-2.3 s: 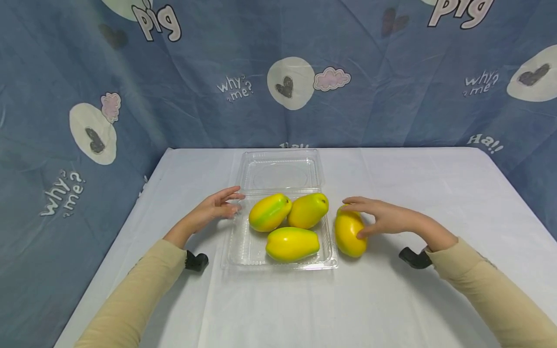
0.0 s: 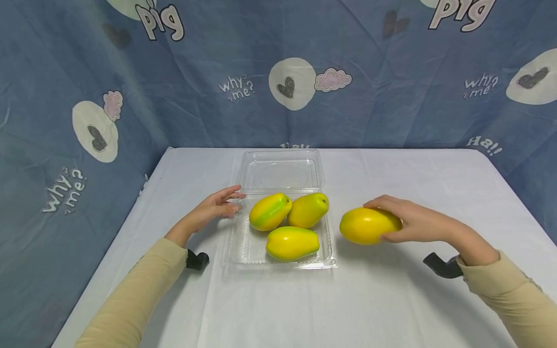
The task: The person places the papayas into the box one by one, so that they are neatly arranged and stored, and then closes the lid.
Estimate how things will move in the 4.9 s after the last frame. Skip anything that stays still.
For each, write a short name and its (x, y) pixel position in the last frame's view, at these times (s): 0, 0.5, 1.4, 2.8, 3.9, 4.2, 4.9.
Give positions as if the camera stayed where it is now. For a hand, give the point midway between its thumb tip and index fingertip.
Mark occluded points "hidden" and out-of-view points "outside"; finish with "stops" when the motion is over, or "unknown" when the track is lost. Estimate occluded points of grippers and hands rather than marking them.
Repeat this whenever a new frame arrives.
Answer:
yellow papaya: (370, 225) (351, 218) (301, 214) (260, 232) (252, 246) stops
right hand: (361, 222) (343, 214) (295, 211) (253, 229) (248, 243) stops

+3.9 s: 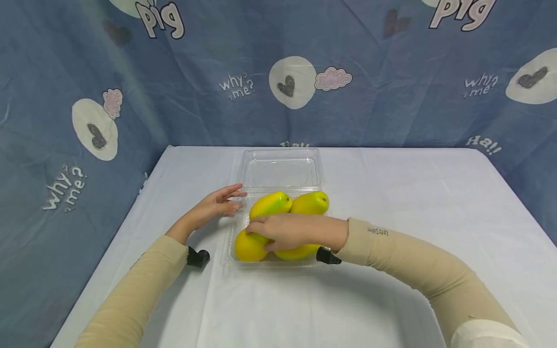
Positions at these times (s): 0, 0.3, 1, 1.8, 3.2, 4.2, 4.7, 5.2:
clear plastic box with hinged lid: (281, 172) (281, 172) (281, 172) (281, 172) (283, 171) (282, 161) (279, 155) (278, 153)
left hand: (234, 194) (233, 194) (233, 194) (233, 188) (236, 176) (231, 170) (227, 168) (222, 166)
right hand: (248, 242) (249, 242) (248, 239) (294, 174) (317, 174) (316, 165) (317, 160) (319, 158)

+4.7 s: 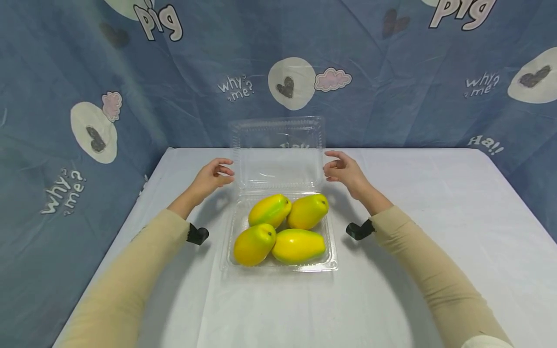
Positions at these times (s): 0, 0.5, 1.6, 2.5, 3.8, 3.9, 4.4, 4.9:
clear plastic box with hinged lid: (278, 157) (278, 154) (277, 162) (275, 177) (278, 213) (278, 217) (279, 228) (280, 229)
left hand: (226, 170) (222, 167) (213, 171) (212, 184) (215, 220) (216, 222) (219, 235) (220, 240)
right hand: (316, 161) (318, 159) (325, 164) (326, 179) (327, 229) (326, 232) (324, 245) (324, 246)

